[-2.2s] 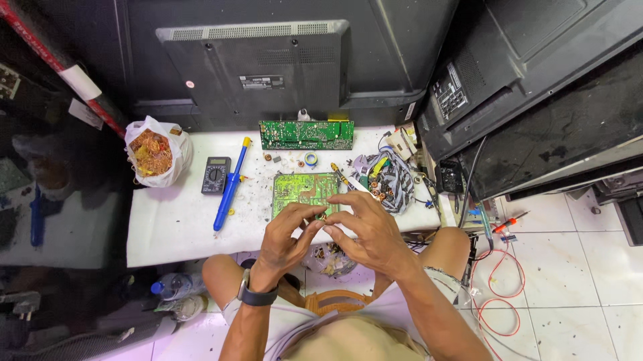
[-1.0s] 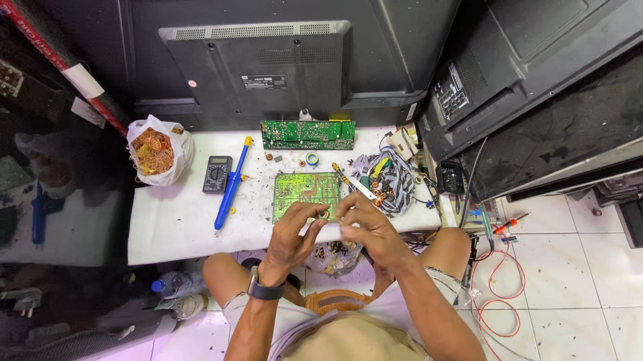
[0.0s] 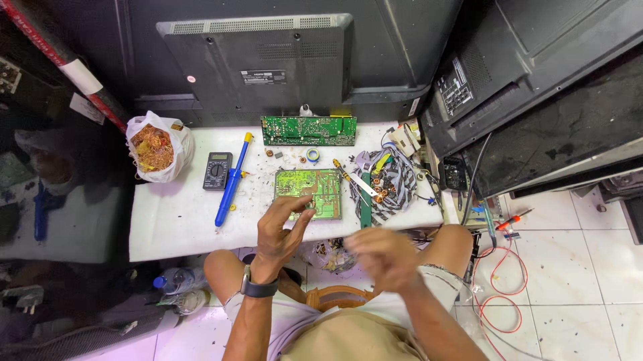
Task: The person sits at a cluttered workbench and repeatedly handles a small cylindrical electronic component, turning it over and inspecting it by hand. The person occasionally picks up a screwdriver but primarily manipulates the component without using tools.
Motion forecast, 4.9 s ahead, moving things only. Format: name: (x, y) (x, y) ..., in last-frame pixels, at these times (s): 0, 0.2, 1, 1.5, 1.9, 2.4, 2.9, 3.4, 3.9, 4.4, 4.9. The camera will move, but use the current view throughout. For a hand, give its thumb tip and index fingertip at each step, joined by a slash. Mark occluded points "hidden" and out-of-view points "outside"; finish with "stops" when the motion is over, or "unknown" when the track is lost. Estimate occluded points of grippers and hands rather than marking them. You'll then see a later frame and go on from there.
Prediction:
small green toroidal inductor with copper wire: (308, 205) (314, 217) (313, 215) (320, 215) (318, 214) (322, 216) (325, 221) (321, 215) (317, 210) (284, 218) (278, 220)
left hand: (312, 211)/(312, 196) (317, 218)/(318, 207) (313, 219)/(314, 203) (318, 219)/(318, 202) (316, 216)/(317, 203) (319, 218)/(323, 204) (323, 222)/(328, 209) (328, 223)/(332, 212) (316, 215)/(316, 203) (286, 223)/(284, 216) (279, 226)/(276, 215)
right hand: (374, 273)/(356, 251) (321, 225)/(312, 212) (324, 218)/(320, 214) (331, 218)/(329, 216) (330, 221)/(321, 214) (328, 221)/(332, 204) (328, 225)/(322, 211) (324, 219)/(316, 203) (377, 181)/(362, 177) (314, 148)/(311, 145) (274, 167)/(283, 149)

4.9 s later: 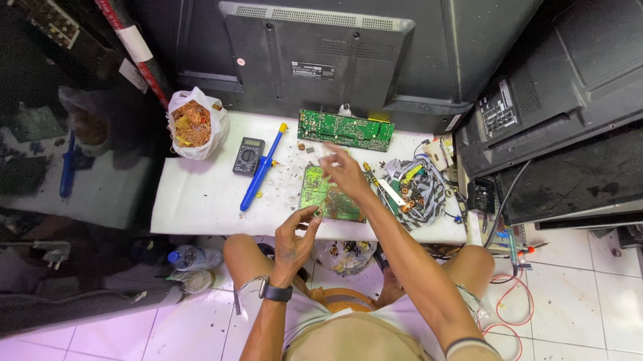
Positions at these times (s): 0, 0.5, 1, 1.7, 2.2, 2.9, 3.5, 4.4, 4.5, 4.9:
small green toroidal inductor with copper wire: (318, 213) (330, 211) (341, 217) (348, 223) (348, 221) (347, 216) (349, 215) (346, 217) (351, 219) (352, 221)
left hand: (319, 219)/(317, 208) (329, 216)/(327, 204) (345, 224)/(339, 209) (350, 228)/(348, 215) (347, 226)/(350, 211) (348, 226)/(343, 208) (344, 220)/(340, 204) (349, 222)/(345, 207) (352, 221)/(347, 208) (351, 225)/(347, 214)
right hand: (319, 160)/(328, 144) (339, 213)/(332, 208) (347, 219)/(347, 215) (358, 221)/(353, 217) (373, 233)/(368, 242) (367, 227)/(373, 213) (365, 228)/(365, 228) (374, 227)/(363, 219) (371, 223)/(364, 220) (367, 229)/(368, 229)

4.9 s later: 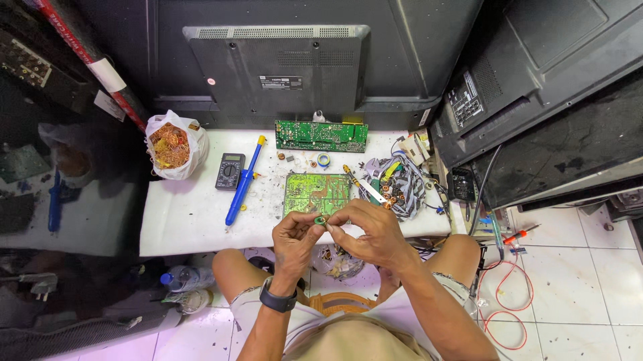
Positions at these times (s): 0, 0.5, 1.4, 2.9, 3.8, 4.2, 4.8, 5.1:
small green toroidal inductor with copper wire: (320, 221) (326, 223) (325, 216) (329, 214) (330, 215) (329, 213) (331, 215) (334, 219)
left hand: (322, 224)/(318, 215) (326, 228)/(322, 217) (322, 220)/(324, 208) (328, 221)/(327, 204) (323, 216)/(330, 207) (325, 219)/(325, 201) (327, 217)/(332, 205) (330, 221)/(337, 213)
right hand: (329, 225)/(330, 225) (334, 226)/(336, 227) (370, 193)/(360, 182) (331, 212)/(329, 204) (337, 208)/(333, 200) (335, 215)/(341, 188) (340, 218)/(340, 196) (344, 217)/(349, 201)

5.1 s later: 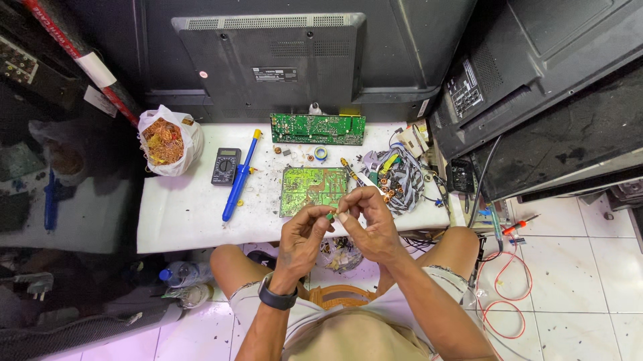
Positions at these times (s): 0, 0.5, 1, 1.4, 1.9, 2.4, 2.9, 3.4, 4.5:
small green toroidal inductor with copper wire: (330, 217) (320, 210) (325, 212) (319, 209) (322, 209) (324, 207) (320, 206) (327, 210) (330, 214)
left hand: (326, 218)/(333, 209) (314, 213)/(323, 199) (328, 217)/(328, 199) (318, 214)/(321, 199) (325, 215)/(324, 200) (323, 212)/(324, 197) (322, 212)/(323, 195) (326, 217)/(323, 200) (331, 219)/(330, 213)
right hand: (340, 214)/(345, 198) (330, 236)/(322, 208) (335, 214)/(333, 209) (329, 231)/(342, 234) (347, 215)/(344, 221) (338, 225)/(352, 231) (368, 233)/(378, 243) (333, 219)/(332, 200) (341, 220)/(333, 207)

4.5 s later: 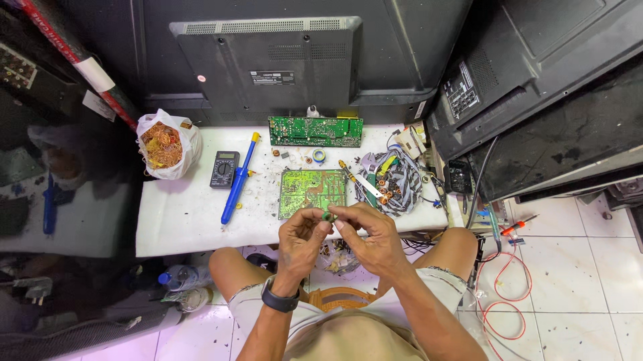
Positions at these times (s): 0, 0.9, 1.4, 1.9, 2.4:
left hand: (329, 221)/(328, 214) (317, 221)/(326, 226) (318, 222)/(327, 229) (321, 221)/(328, 225) (315, 220)/(323, 222)

